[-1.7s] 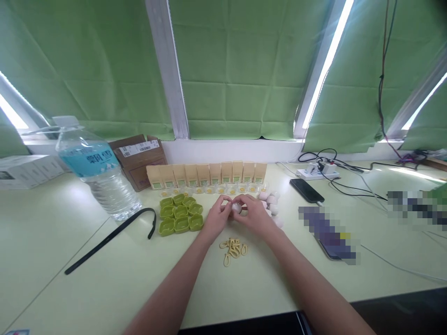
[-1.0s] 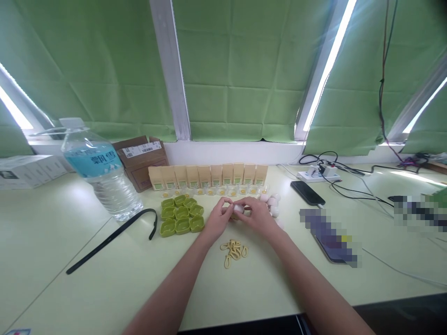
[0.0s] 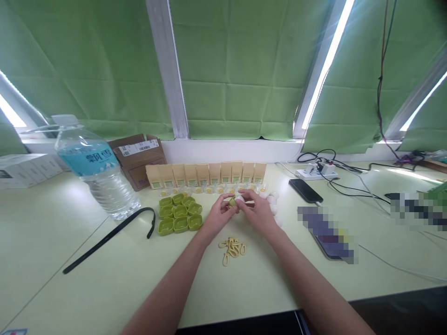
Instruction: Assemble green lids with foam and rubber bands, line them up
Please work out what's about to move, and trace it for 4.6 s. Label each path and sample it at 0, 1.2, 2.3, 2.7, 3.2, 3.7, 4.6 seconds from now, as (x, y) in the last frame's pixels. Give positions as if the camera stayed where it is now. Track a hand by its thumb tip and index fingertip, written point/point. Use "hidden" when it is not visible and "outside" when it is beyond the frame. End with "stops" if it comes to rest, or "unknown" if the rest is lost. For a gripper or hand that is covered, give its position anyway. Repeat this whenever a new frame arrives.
green plastic lid: (233, 203) (228, 200) (228, 200) (227, 200) (227, 198) (226, 197) (223, 198)
white foam piece: (239, 200) (231, 196) (231, 197) (231, 199) (231, 194) (229, 195) (225, 194)
left hand: (238, 205)/(235, 197) (230, 199)/(225, 192) (229, 198)/(226, 190) (230, 200)/(226, 190) (226, 196)/(226, 189) (226, 196)/(223, 189) (221, 194)/(220, 190)
right hand: (238, 201)/(238, 193) (237, 207)/(234, 193) (237, 210)/(233, 198) (237, 210)/(230, 198) (240, 208)/(234, 200) (240, 208)/(234, 188) (258, 192)/(253, 182)

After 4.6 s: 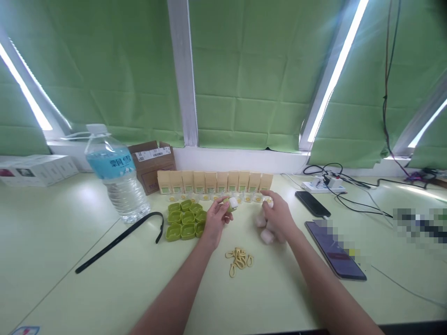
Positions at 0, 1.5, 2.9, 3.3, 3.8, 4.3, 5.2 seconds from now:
green plastic lid: (231, 207) (231, 208) (234, 205) (234, 206) (236, 206) (242, 205) (247, 212)
small clear cup with yellow label: (267, 200) (252, 209) (246, 208) (243, 208) (243, 208) (248, 211) (248, 219)
left hand: (230, 202)/(228, 198) (230, 202)/(228, 200) (239, 208)/(236, 199) (235, 207)/(234, 197) (233, 210)/(232, 196) (236, 210)/(236, 196) (239, 207)/(243, 209)
right hand: (266, 202)/(261, 191) (248, 210)/(250, 199) (246, 211)/(245, 199) (245, 213)/(245, 199) (245, 215)/(243, 198) (244, 218)/(243, 198) (240, 221)/(248, 210)

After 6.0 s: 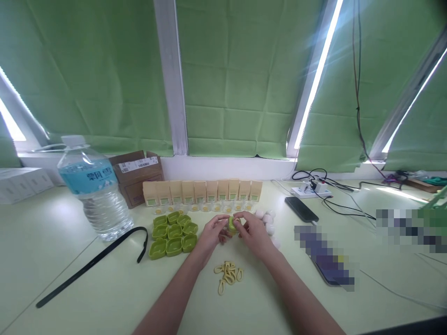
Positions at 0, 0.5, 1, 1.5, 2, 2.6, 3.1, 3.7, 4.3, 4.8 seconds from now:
green plastic lid: (232, 225) (232, 225) (264, 198) (258, 201) stops
green plastic lid: (190, 229) (190, 229) (190, 229) (190, 229) (190, 229) (190, 229) hidden hidden (231, 228) (228, 227)
yellow rubber band: hidden hidden hidden hidden hidden (220, 270) (232, 249) (232, 243) hidden hidden
left hand: (229, 219)/(230, 218) (230, 220)/(227, 214) (230, 224)/(232, 219) (231, 225)/(234, 223) (231, 225)/(231, 227) (229, 226)/(230, 225) (207, 218)/(209, 215) (200, 224)/(202, 218) (234, 226)/(236, 217) (231, 230)/(234, 216)
right hand: (235, 222)/(233, 222) (234, 223)/(235, 225) (265, 193)/(266, 195) (260, 197)/(258, 196) (233, 231)/(233, 236) (224, 266)/(227, 258) (223, 265)/(226, 262) (226, 249)/(224, 249) (237, 215)/(235, 219) (233, 219)/(230, 221)

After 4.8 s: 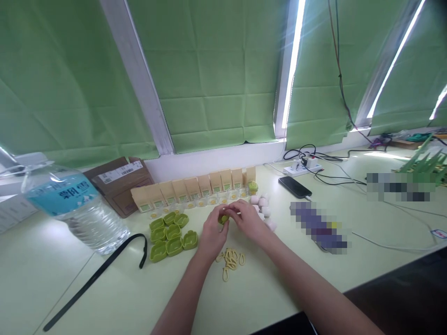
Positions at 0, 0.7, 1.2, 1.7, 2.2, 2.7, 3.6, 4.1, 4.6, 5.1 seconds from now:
yellow rubber band: hidden (233, 208) (229, 213) (227, 212) (229, 212) (229, 208) (230, 210) (230, 210) (231, 212) (229, 217)
left hand: (228, 221)/(228, 207) (226, 218)/(216, 202) (223, 219)/(223, 206) (225, 221)/(225, 206) (227, 222)/(228, 207) (227, 221)/(227, 207) (227, 222)/(226, 207) (227, 221)/(227, 207) (227, 223)/(228, 208) (229, 224)/(232, 210)
right hand: (228, 210)/(225, 212) (231, 211)/(227, 209) (227, 215)/(223, 215) (227, 215)/(223, 214) (232, 214)/(227, 215) (231, 210)/(228, 209) (230, 213)/(231, 212) (231, 212)/(228, 209) (232, 215)/(230, 216) (234, 218)/(231, 218)

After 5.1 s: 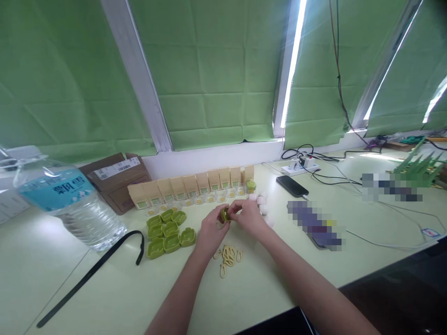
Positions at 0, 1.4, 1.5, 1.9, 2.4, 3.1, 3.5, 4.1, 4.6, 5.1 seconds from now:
left hand: (227, 222)/(230, 208) (229, 222)/(232, 209) (229, 222)/(232, 208) (225, 220)/(227, 206) (227, 222)/(229, 208) (226, 219)/(226, 204) (223, 216)/(223, 203) (223, 211)/(225, 205) stops
right hand: (231, 215)/(229, 215) (231, 217)/(230, 215) (231, 216)/(229, 215) (228, 214)/(221, 213) (229, 216)/(223, 219) (229, 212)/(223, 214) (227, 211)/(225, 198) (224, 214)/(222, 207) (225, 215)/(224, 211) (229, 213)/(224, 205)

